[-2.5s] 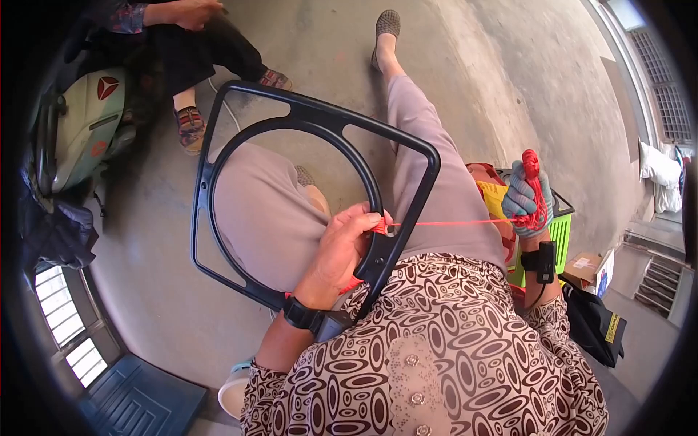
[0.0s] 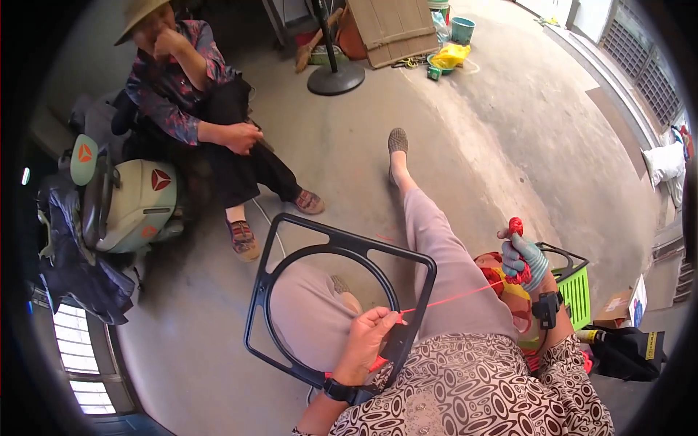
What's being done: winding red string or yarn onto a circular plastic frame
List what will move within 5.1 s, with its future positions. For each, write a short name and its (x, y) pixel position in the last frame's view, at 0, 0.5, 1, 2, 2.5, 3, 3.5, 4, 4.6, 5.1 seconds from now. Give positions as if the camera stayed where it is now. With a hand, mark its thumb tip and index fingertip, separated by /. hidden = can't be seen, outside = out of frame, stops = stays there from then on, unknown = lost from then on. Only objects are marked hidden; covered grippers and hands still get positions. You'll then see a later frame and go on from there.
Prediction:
black plastic frame with circular ring: (336, 308) (308, 328) (337, 311) (333, 316) (337, 314) stops
bundle of red string: (518, 252) (441, 285) (390, 300) (497, 242) (488, 258) (426, 298) (363, 307) (494, 263) (410, 295) (379, 295)
left hand: (396, 316)/(397, 315) (356, 318)/(359, 324) (393, 310)/(400, 313) (387, 318)/(396, 317) (385, 316)/(388, 318) (391, 318)/(397, 320) (372, 308)/(386, 307) (381, 313)/(393, 316) (389, 319)/(392, 322) (389, 307)/(405, 303)
right hand: (519, 233)/(503, 237) (441, 276)/(431, 272) (387, 291)/(372, 278) (511, 215)/(492, 219) (504, 223)/(486, 231) (436, 293)/(423, 281) (380, 275)/(366, 279) (500, 236)/(482, 250) (414, 296)/(396, 278) (405, 258)/(386, 260)

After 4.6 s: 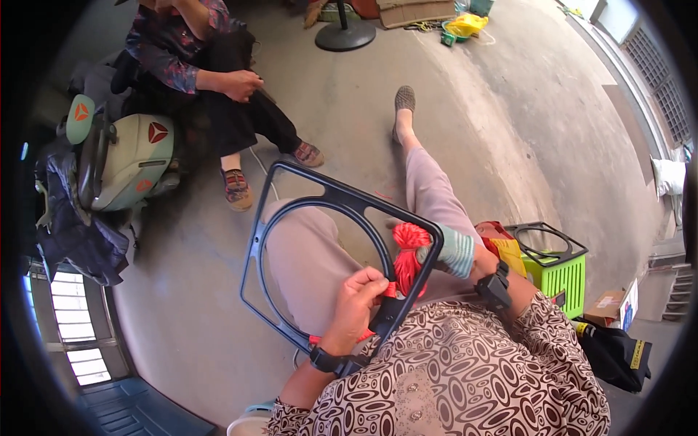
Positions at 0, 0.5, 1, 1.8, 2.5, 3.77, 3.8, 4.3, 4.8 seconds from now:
bundle of red string: (409, 255) (375, 252) (465, 254) (417, 265) (404, 208) (387, 258) (390, 257) (515, 201) (541, 219)
left hand: (385, 279)/(387, 283) (385, 266)/(402, 263) (385, 273)/(396, 278) (387, 274)/(387, 283) (376, 268)/(394, 271) (381, 265)/(394, 265) (379, 264)/(394, 263) (380, 273)/(396, 274) (389, 269)/(397, 272)
right hand: (413, 255)/(395, 236) (406, 215)/(386, 216) (480, 222)/(459, 238) (419, 263)/(405, 250) (427, 190)/(411, 189) (383, 246)/(381, 245) (385, 240)/(379, 249) (518, 173)/(501, 177) (551, 196)/(535, 200)

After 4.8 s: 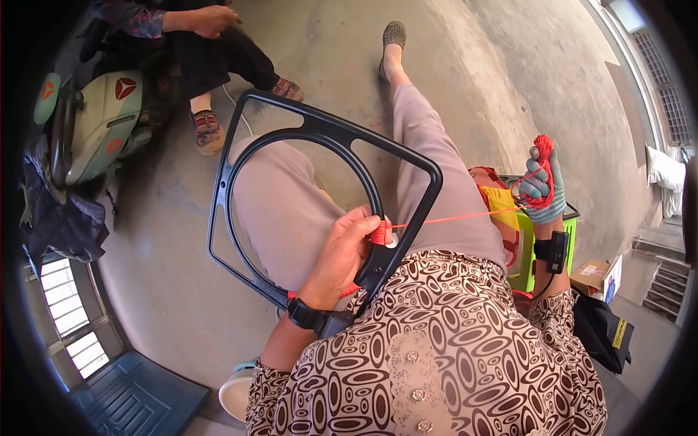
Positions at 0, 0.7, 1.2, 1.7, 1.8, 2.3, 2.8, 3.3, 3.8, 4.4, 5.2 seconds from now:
bundle of red string: (540, 172) (447, 208) (372, 205) (515, 155) (547, 162) (477, 173) (372, 207) (464, 142) (493, 159) (376, 205) (506, 167)
left hand: (372, 214)/(381, 217) (370, 218)/(377, 228) (354, 210)/(371, 211) (366, 222)/(380, 225) (366, 221)/(381, 222) (366, 218)/(369, 222) (367, 212)/(378, 208) (371, 220)/(385, 223) (365, 209)/(372, 216) (357, 206)/(378, 211) (369, 213)/(376, 221)
right hand: (551, 150)/(534, 150) (453, 202)/(438, 185) (363, 193)/(351, 204) (524, 126)/(506, 130) (538, 131)/(521, 136) (481, 162)/(469, 166) (370, 183)/(352, 190) (478, 129)/(459, 127) (496, 151)/(480, 147) (365, 174)/(345, 186) (509, 141)/(490, 149)

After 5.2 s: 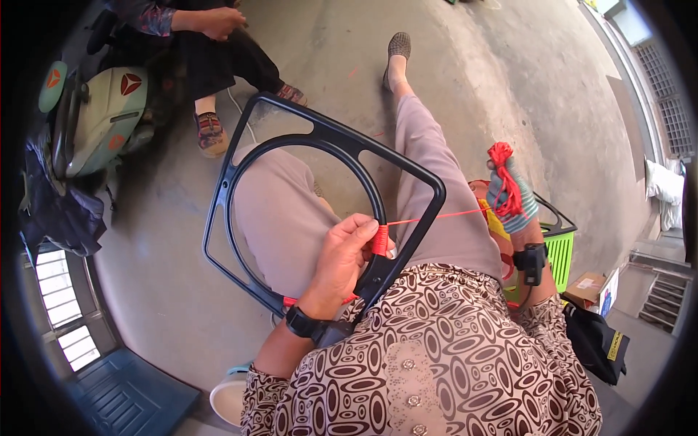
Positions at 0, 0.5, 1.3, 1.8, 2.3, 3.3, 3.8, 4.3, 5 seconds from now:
black plastic frame with circular ring: (316, 214) (313, 214) (313, 211) (316, 210) (306, 224) (310, 219) (291, 228) (297, 231) (300, 229)
bundle of red string: (505, 181) (386, 203) (502, 191) (489, 203) (439, 209) (471, 203) (455, 196) (450, 199) (449, 201)
left hand: (369, 223)/(375, 230) (371, 222)/(378, 228) (373, 222)/(389, 226) (384, 234)/(386, 234) (365, 241)/(364, 237) (363, 234)/(368, 240) (358, 237)/(366, 248) (368, 237)/(376, 242) (360, 234)/(368, 236)
right hand: (509, 156)/(490, 163) (393, 197)/(377, 187) (513, 165)/(495, 171) (499, 175)/(478, 191) (422, 230)/(436, 215) (465, 177)/(453, 186) (449, 170)/(441, 181) (451, 171)/(442, 179) (448, 174)/(433, 184)

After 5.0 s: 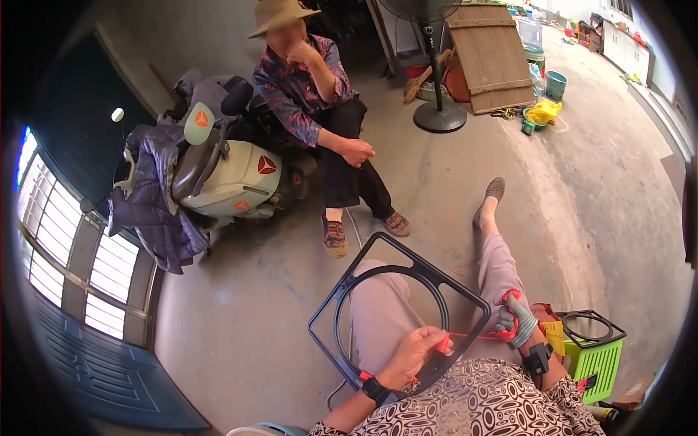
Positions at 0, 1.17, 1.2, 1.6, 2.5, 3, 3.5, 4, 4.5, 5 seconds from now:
black plastic frame with circular ring: (398, 322) (398, 321) (398, 321) (398, 320) (409, 315) (408, 314) (417, 315) (408, 315) stops
bundle of red string: (510, 316) (512, 315) (512, 316) (510, 311) (471, 311) (450, 317) (601, 291) (530, 307) (455, 320) (508, 306)
left hand: (441, 332)/(445, 335) (441, 331)/(444, 334) (441, 331)/(444, 334) (442, 331)/(445, 333) (450, 327)/(454, 331) (432, 316)/(450, 323) (433, 320)/(452, 332) (451, 330)/(453, 334) (444, 320)/(457, 323) (454, 332)/(462, 337)
right hand: (512, 295)/(501, 303) (514, 295)/(501, 302) (514, 295)/(500, 302) (521, 290)/(506, 295) (472, 311)/(459, 303) (454, 290)/(442, 298) (594, 268)/(583, 274) (536, 298)/(528, 298) (452, 311)/(439, 319) (527, 290)/(515, 291)

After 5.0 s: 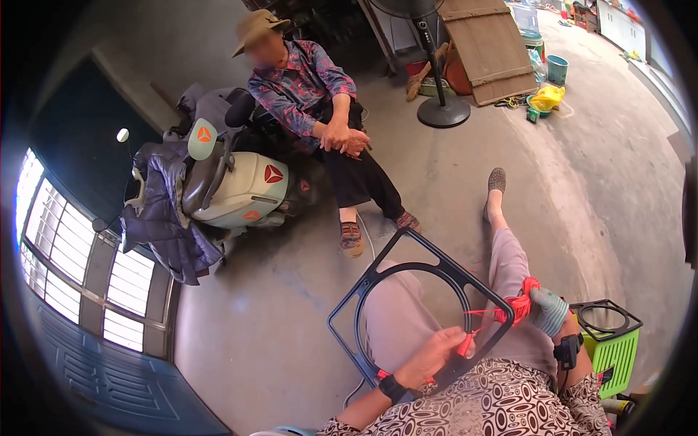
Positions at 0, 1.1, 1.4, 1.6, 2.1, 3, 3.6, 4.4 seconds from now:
bundle of red string: (517, 304) (532, 303) (534, 301) (533, 301) (532, 302) (462, 322) (467, 325) (470, 316)
left hand: (462, 333)/(471, 337) (459, 327)/(460, 332) (456, 327)/(459, 333) (455, 327)/(459, 334) (454, 328)/(460, 334) (453, 328)/(464, 330) (447, 329)/(456, 328) (466, 318)/(476, 325)
right hand: (536, 286)/(525, 288) (531, 292)/(534, 298) (532, 291)/(535, 299) (531, 291)/(535, 299) (534, 291)/(535, 293) (518, 257)/(525, 229) (542, 184)/(550, 120) (542, 252)/(541, 196)

